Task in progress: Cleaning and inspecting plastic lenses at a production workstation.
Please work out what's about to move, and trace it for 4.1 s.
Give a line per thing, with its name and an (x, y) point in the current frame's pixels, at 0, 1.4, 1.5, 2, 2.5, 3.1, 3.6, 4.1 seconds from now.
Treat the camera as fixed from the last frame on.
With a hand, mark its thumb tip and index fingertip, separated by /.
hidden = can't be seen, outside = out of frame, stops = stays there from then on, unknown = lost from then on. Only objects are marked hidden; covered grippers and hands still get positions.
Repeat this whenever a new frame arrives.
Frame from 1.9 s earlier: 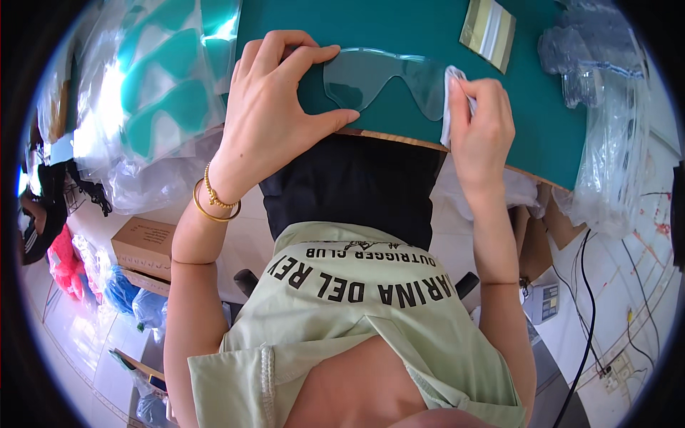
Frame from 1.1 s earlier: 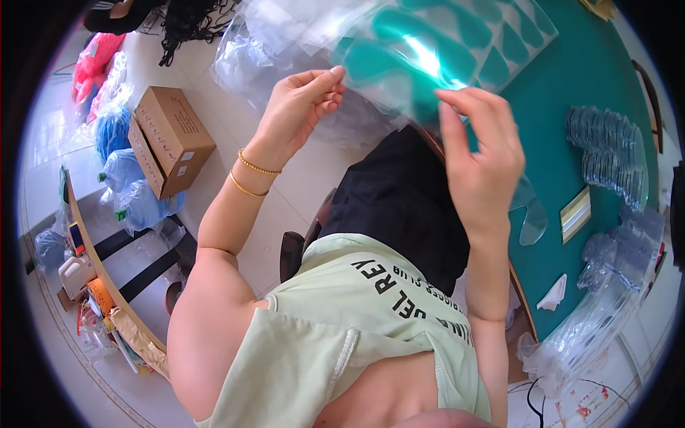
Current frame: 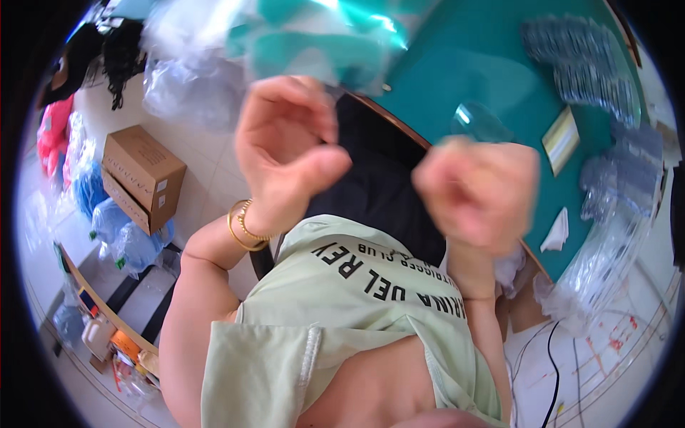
striped yellow-white card: (561, 140) (561, 140) (561, 140) (561, 140) (561, 140) (540, 165) (544, 188) (530, 172)
thin lens-shaped protective film: hidden (491, 139) (493, 140) (497, 138) (491, 138) (490, 134) (491, 136) (529, 153)
left hand: (328, 134)/(284, 83) (459, 113)/(465, 86) (461, 114)/(467, 85) (460, 113)/(467, 84) (455, 115)/(464, 89) (462, 109)/(469, 87) (461, 106)/(467, 82) (521, 134)/(535, 81)
right hand: (441, 144)/(461, 149) (527, 169)/(520, 176) (528, 170)/(521, 176) unknown

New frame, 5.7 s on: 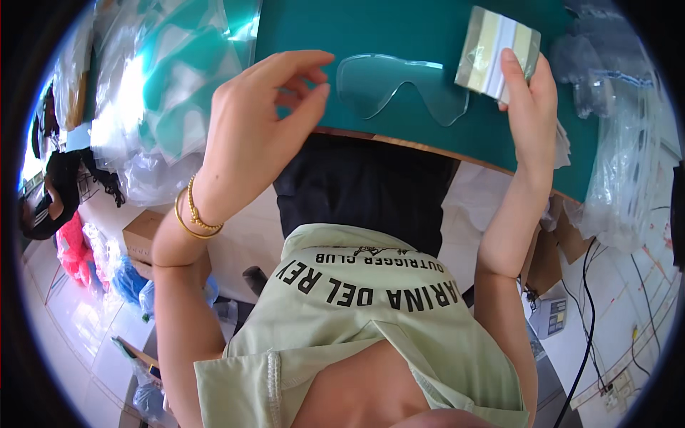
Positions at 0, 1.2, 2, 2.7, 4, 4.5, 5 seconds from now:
clear visor lens: hidden (405, 70) (368, 84) (393, 77) (388, 80) stops
white wiping cloth: (562, 147) (562, 147) (380, 50) (476, 125) (538, 141) stops
thin lens-shaped protective film: hidden hidden hidden hidden (166, 108) (185, 75) (239, 85)
right hand: (500, 47)/(494, 43) (467, 74)/(472, 56) (390, 67)/(393, 58) (484, 114)/(490, 116) (185, 128)/(167, 111) outside (287, 140)/(262, 140)

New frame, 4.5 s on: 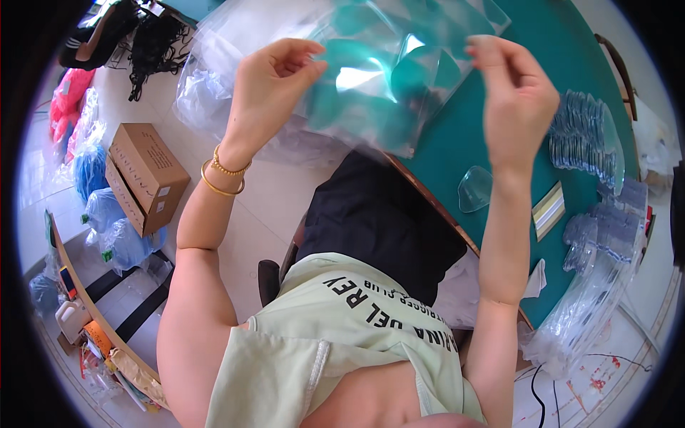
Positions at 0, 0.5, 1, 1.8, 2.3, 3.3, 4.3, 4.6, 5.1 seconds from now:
striped yellow-white card: (548, 210) (548, 210) (548, 210) (548, 210) (548, 210) (551, 227) (518, 204) (509, 198) (469, 176)
thin lens-shaped protective film: (380, 70) (467, 151) (495, 249) (491, 199) (493, 199) (492, 197) (476, 189) (486, 190) hidden
left hand: (323, 69)/(321, 53) (450, 157)/(448, 150) (467, 235)/(473, 218) (466, 176)/(474, 150) (465, 175)/(473, 147) (466, 175)/(476, 153) (467, 173)/(476, 150) (485, 181)/(493, 151) (474, 143)/(477, 114)
right hand: (484, 42)/(474, 40) (443, 198)/(457, 197) (526, 265)/(520, 267) (511, 238)/(507, 241) unknown

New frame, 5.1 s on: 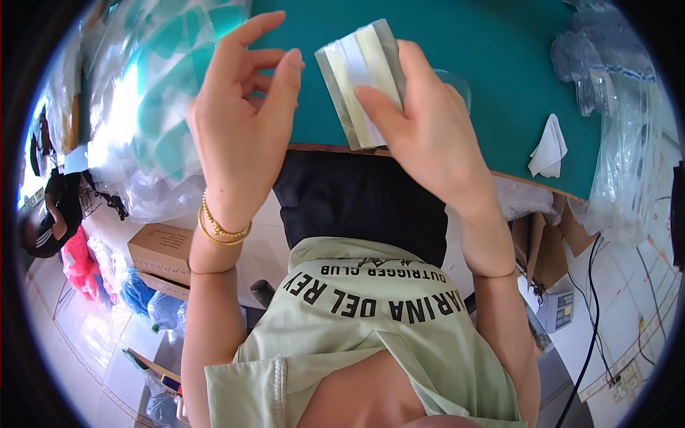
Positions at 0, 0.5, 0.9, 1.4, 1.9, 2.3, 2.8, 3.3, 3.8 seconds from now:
clear visor lens: (455, 88) (427, 110) hidden hidden hidden hidden hidden hidden hidden
clear visor lens: hidden hidden hidden (519, 83) (388, 92) (403, 95) (355, 98) (329, 127) (329, 127)
white wiping cloth: (548, 149) (548, 149) (548, 149) (548, 149) (547, 151) (324, 98) (360, 70) (530, 184) (530, 184)
striped yellow-white card: (363, 85) (515, 56) stops
clear sheet with green lens shapes: (171, 102) (171, 102) (171, 102) (171, 102) (171, 102) (171, 102) (171, 102) (171, 102) (162, 115)
left hand: (298, 60)/(277, 28) (379, 98)/(384, 80) unknown
right hand: (371, 94)/(387, 67) (596, 81)/(596, 72) (601, 80)/(606, 60) (525, 94)/(535, 64) (550, 140)/(557, 128) (353, 113)/(344, 101) (382, 79)/(390, 72) (586, 118)/(592, 109) (192, 110)/(172, 91)

